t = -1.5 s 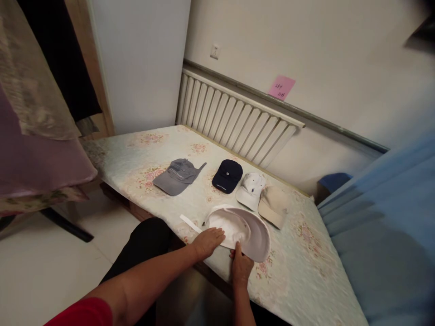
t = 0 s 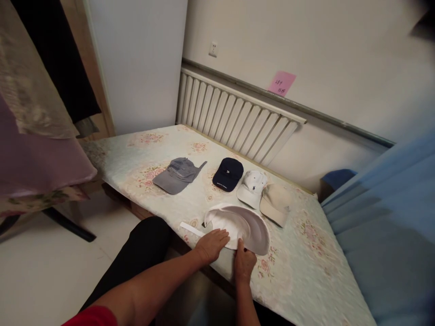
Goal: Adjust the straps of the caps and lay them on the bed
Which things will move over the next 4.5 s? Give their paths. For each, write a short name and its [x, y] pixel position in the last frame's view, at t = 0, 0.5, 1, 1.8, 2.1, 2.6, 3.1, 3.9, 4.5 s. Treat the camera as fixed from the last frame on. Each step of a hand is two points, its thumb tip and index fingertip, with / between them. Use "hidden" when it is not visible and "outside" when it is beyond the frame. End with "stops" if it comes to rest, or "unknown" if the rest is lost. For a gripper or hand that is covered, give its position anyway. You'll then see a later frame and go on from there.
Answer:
left hand: [222, 245]/[230, 239] [222, 245]/[230, 239] [222, 245]/[230, 239] [222, 245]/[230, 239] [222, 245]/[230, 239] [222, 239]/[224, 238] [222, 242]/[219, 242] [221, 248]/[222, 246] [218, 253]/[225, 248]

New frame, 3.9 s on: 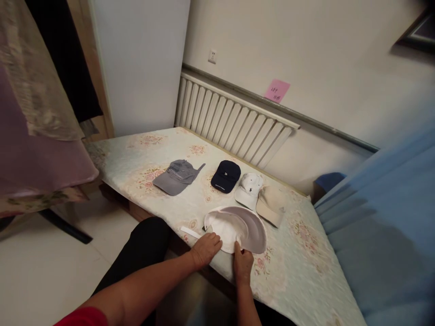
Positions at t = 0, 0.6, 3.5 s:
white CK baseball cap: [235, 229] [236, 231] [253, 237]
left hand: [219, 247]/[220, 246] [217, 252]/[223, 247] [230, 245]/[233, 246]
right hand: [237, 240]/[234, 252] [242, 240]/[235, 253] [219, 254]/[215, 244]

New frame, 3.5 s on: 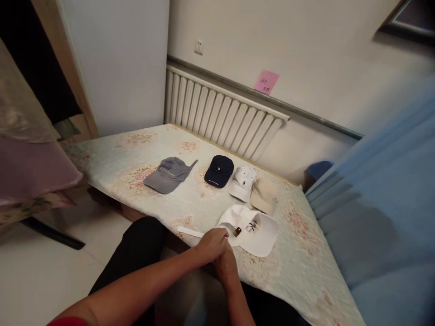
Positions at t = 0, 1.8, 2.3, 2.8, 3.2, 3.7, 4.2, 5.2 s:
white CK baseball cap: [247, 229] [245, 229] [224, 236] [233, 234] [216, 213] stops
left hand: [224, 239]/[228, 239] [231, 215]/[231, 215] [207, 234]/[209, 237] [212, 230]/[216, 227] [205, 214]/[208, 213] [201, 218]/[201, 220] [195, 223]/[195, 223] [194, 226]/[193, 221]
right hand: [216, 248]/[211, 239] [218, 251]/[217, 235] [216, 245]/[220, 231] [224, 236]/[223, 226] [234, 223]/[232, 209] [203, 239]/[205, 224] [197, 243]/[204, 227] [193, 242]/[196, 222]

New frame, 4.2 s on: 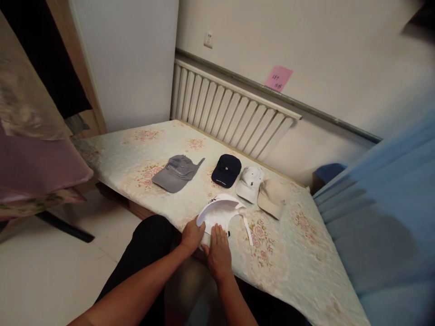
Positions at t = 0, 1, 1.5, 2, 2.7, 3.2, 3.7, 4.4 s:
left hand: [203, 223]/[203, 223] [202, 226]/[201, 221] [201, 227]/[201, 220] [202, 227]/[202, 221] [202, 228]/[202, 220] [202, 228]/[201, 220] [201, 227]/[201, 219] [202, 200]/[201, 197]
right hand: [206, 244]/[212, 228] [201, 242]/[204, 222] [205, 249]/[212, 227] [223, 245]/[225, 232] [230, 230]/[229, 230] [216, 243]/[218, 231] [217, 242]/[219, 230] [211, 232]/[209, 220]

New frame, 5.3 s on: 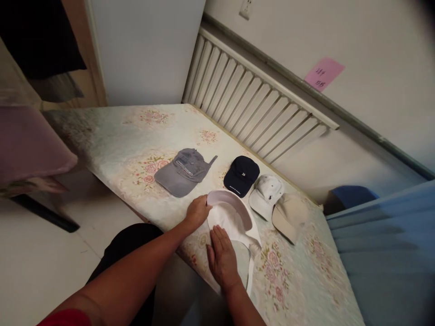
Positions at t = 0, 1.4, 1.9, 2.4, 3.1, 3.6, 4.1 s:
left hand: [210, 206]/[210, 203] [207, 205]/[207, 204] [204, 211]/[204, 212] [220, 223]/[223, 223] [217, 224]/[223, 217] [225, 222]/[229, 212] [229, 227]/[234, 217]

